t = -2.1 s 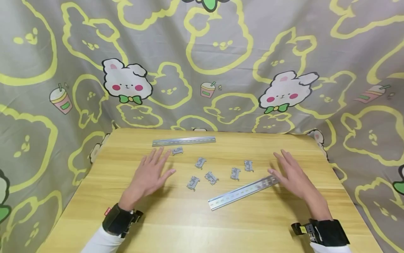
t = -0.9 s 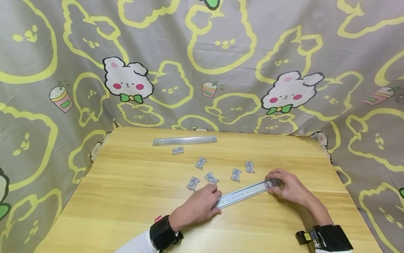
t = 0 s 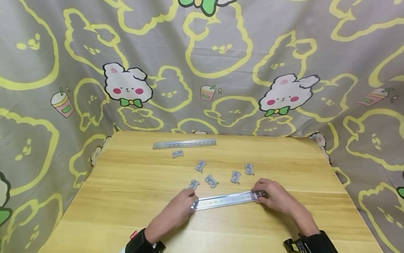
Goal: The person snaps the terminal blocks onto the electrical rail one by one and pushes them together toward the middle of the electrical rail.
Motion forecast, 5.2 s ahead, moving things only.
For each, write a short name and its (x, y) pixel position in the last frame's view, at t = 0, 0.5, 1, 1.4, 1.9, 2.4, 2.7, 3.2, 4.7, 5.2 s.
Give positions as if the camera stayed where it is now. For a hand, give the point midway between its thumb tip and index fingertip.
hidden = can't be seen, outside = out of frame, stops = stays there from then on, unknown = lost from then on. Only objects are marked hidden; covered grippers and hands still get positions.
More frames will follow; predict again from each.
slotted metal rail: (227, 200) (212, 196) (211, 190) stops
gray terminal block: (249, 169) (249, 169) (249, 169) (249, 169) (249, 169) (249, 168) (249, 168) (252, 175) (249, 188) (241, 188)
gray terminal block: (193, 185) (192, 183) (191, 178) stops
left hand: (196, 208) (181, 197) (180, 191) (181, 190) stops
right hand: (255, 198) (240, 198) (237, 193) (238, 192) (241, 188) (247, 169) (247, 170) (253, 176) (251, 191) (242, 191)

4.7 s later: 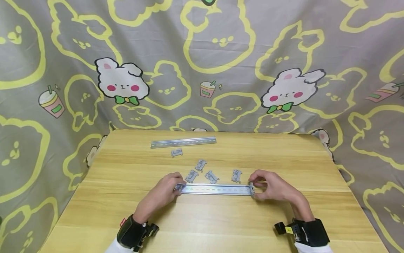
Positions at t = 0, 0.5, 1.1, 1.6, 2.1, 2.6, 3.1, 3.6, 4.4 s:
gray terminal block: (251, 189) (243, 189) (230, 189) (217, 188) (209, 189) stops
right hand: (253, 191) (244, 191) (230, 191) (217, 190) (210, 190) (208, 190) (226, 168) (233, 171) (230, 174)

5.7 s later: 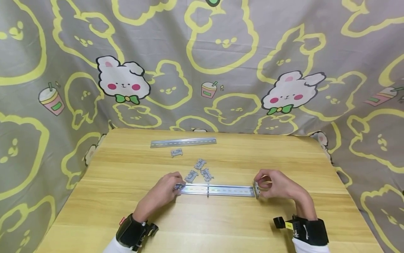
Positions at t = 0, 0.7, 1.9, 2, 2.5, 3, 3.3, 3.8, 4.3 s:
gray terminal block: (256, 188) (255, 189) (254, 190) (254, 190) (248, 188) (239, 188) (232, 188) (220, 189) (214, 188)
right hand: (259, 191) (258, 193) (257, 193) (257, 193) (252, 192) (241, 192) (233, 191) (221, 190) (214, 190)

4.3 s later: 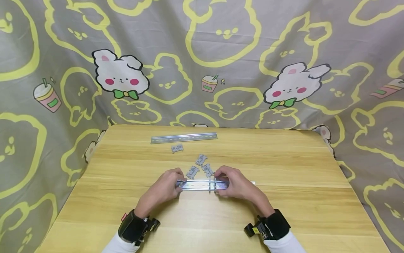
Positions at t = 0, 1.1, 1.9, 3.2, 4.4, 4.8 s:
gray terminal block: (208, 170) (208, 170) (208, 171) (256, 175) (257, 184) (252, 184)
right hand: (216, 187) (216, 175) (207, 172) (256, 175) (259, 189) (255, 189)

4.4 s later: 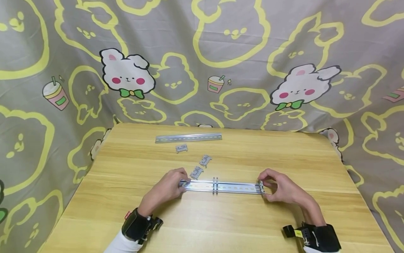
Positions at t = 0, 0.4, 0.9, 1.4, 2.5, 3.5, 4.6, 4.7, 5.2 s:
gray terminal block: (262, 187) (257, 187) (247, 187) (237, 186) (220, 186) (216, 185) stops
right hand: (264, 192) (260, 192) (248, 190) (237, 188) (220, 187) (213, 186) stops

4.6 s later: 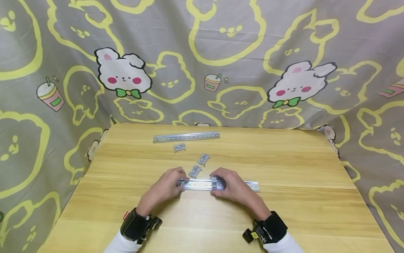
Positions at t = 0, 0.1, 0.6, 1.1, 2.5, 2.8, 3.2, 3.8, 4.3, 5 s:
slotted metal rail: (218, 186) (218, 186) (218, 184) (217, 178) (217, 173) stops
gray terminal block: (212, 184) (212, 184) (212, 182) (211, 175) stops
gray terminal block: (214, 184) (214, 184) (214, 182) (213, 175) stops
gray terminal block: (216, 184) (216, 184) (216, 182) (215, 176) stops
gray terminal block: (195, 171) (195, 171) (195, 171) (195, 165) (195, 162) stops
left hand: (186, 186) (186, 186) (187, 184) (187, 179) (188, 173) (181, 155) (171, 136) (166, 138) (162, 142) (162, 142)
right hand: (210, 187) (210, 187) (211, 185) (210, 178) (209, 174) (214, 159) (218, 139) (217, 137) (213, 138) (212, 141)

